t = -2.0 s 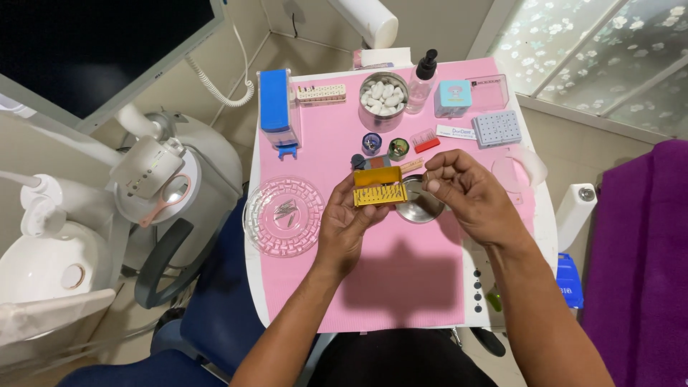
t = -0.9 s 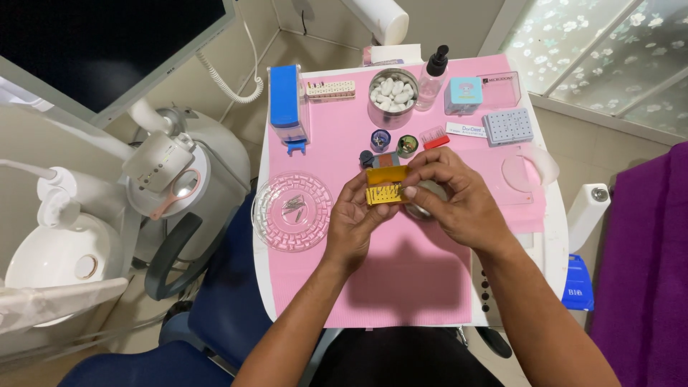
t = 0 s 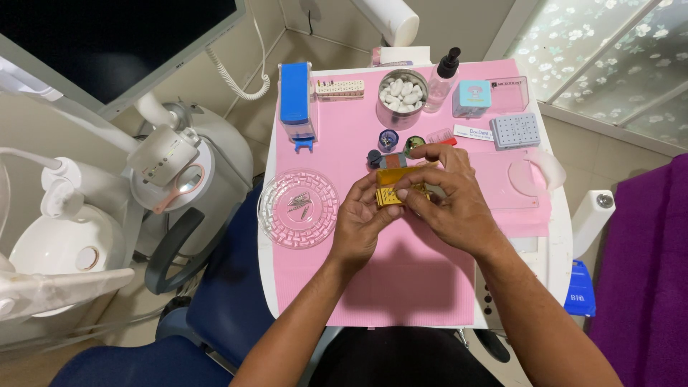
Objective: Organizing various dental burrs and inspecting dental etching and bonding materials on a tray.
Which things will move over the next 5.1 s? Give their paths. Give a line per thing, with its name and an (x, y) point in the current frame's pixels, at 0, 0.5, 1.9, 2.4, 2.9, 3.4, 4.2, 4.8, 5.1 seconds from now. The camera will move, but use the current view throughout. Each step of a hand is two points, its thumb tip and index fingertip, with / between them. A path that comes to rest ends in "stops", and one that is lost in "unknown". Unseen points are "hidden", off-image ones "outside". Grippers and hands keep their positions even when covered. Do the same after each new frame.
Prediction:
right hand: (403, 198)/(403, 186) (424, 186)/(419, 164) (443, 197)/(441, 191) (455, 200)/(444, 189) (446, 201)/(427, 195) (440, 206)/(424, 196) (445, 190)/(448, 186) (448, 191)/(452, 187) (438, 190)/(441, 184)

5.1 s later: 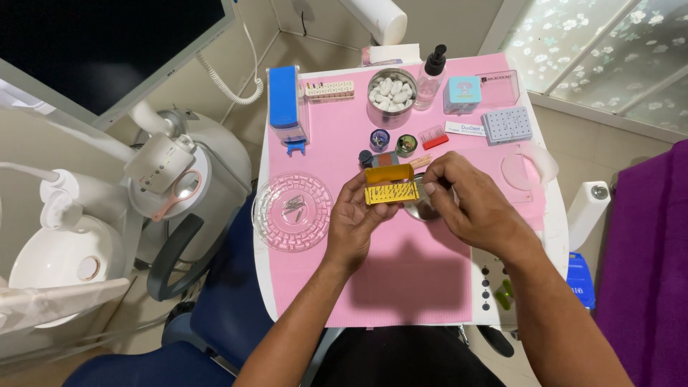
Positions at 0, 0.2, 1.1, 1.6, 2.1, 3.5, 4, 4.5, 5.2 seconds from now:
right hand: (429, 188)/(431, 182) (406, 199)/(411, 189) (396, 206)/(387, 196) (393, 209)/(388, 198) (400, 207)/(385, 192) (441, 205)/(418, 188) (440, 203)/(421, 190) (427, 195)/(433, 185) (423, 199)/(427, 185)

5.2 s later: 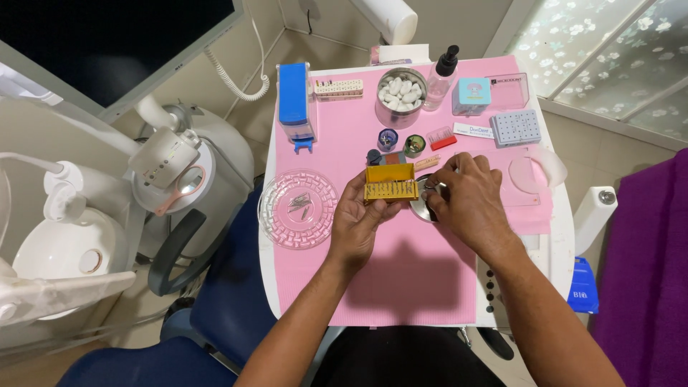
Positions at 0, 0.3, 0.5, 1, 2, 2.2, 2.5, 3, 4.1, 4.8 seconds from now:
left hand: (383, 198)/(376, 169) (383, 198)/(375, 169) (384, 199)/(376, 170) (385, 198)/(375, 170) (389, 200)/(375, 169) (391, 201)/(377, 169) (392, 204)/(381, 171) (395, 206)/(382, 172) (396, 207)/(382, 172) (392, 203)/(381, 171)
right hand: (429, 199)/(434, 185) (430, 199)/(434, 183) (430, 199)/(431, 184) (443, 186)/(442, 180) (453, 180)/(448, 172) (440, 185)/(438, 176) (419, 193)/(419, 175) (405, 205)/(390, 178) (402, 208)/(389, 186) (411, 203)/(394, 178)

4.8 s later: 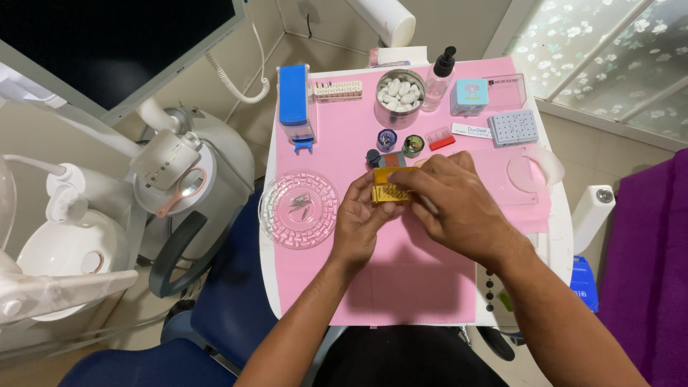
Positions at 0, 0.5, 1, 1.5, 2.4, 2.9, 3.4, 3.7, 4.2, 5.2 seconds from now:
right hand: (412, 203)/(395, 178) (418, 202)/(409, 183) (415, 210)/(399, 181) (416, 207)/(399, 184) (442, 202)/(425, 193) (430, 194)/(439, 192) (438, 194)/(438, 190) (432, 193)/(438, 192) (429, 196)/(431, 189) (440, 187)/(443, 182)

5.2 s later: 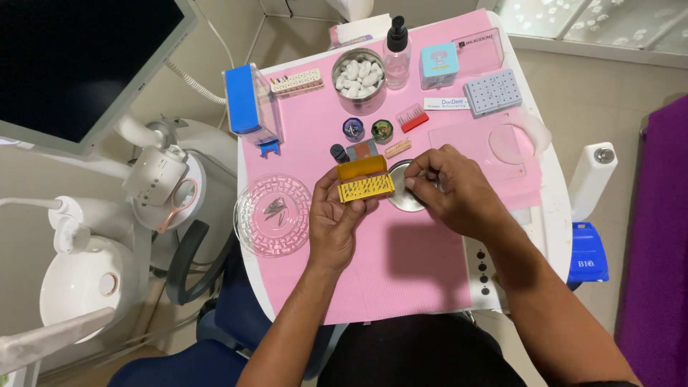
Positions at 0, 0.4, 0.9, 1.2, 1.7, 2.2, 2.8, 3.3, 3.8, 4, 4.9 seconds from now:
yellow bur holder box with hinged lid: (364, 180) (367, 184) (363, 187) (363, 188) (364, 189) (360, 188) (365, 190) (365, 194) (371, 193) (373, 192) (338, 186)
left hand: (360, 199)/(343, 168) (366, 204)/(349, 172) (368, 208)/(349, 172) (369, 208)/(350, 174) (368, 209)/(350, 174) (358, 205)/(347, 173) (363, 208)/(351, 174) (363, 207)/(348, 170) (370, 210)/(356, 178) (371, 211)/(357, 178) (330, 184)/(336, 166)
right hand: (410, 183)/(413, 177) (385, 191)/(385, 184) (369, 203)/(371, 196) (372, 201)/(374, 191) (372, 208)/(370, 199) (388, 209)/(389, 160) (391, 207)/(388, 158) (391, 210)/(384, 172) (400, 207)/(399, 190) (402, 207)/(403, 190) (366, 199)/(357, 184)

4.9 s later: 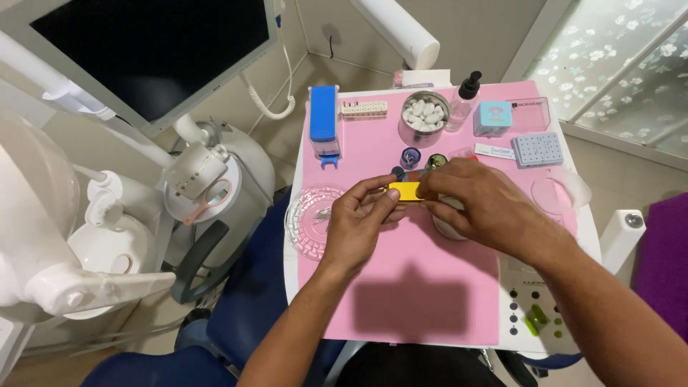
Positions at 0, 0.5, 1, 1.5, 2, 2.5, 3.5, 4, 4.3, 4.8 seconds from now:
yellow bur holder box with hinged lid: (409, 192) (368, 120) (361, 118) (354, 118) (359, 122) stops
shallow round steel lid: (453, 219) (453, 219) (453, 219) (453, 219) (453, 219) (453, 219) (458, 181) (430, 109) (433, 123) (454, 216)
steel jar of cotton balls: (425, 117) (425, 117) (425, 117) (425, 117) (412, 109) (409, 109) (420, 98) stops
left hand: (393, 192)/(396, 178) (370, 144)/(364, 131) (376, 139)/(367, 123) (373, 141)/(358, 130) (366, 150)/(356, 137) (360, 149)/(351, 133) (406, 169)/(404, 150) (410, 115)/(428, 123) (400, 106)/(434, 118) (401, 190)/(400, 181)
right hand: (429, 209)/(425, 194) (387, 121)/(382, 111) (375, 119)/(372, 113) (369, 124)/(367, 118) (402, 112)/(398, 72) (415, 137)/(404, 92) (455, 215)/(450, 141) (423, 140)/(433, 82) (436, 157)/(434, 91) (466, 241)/(467, 193)

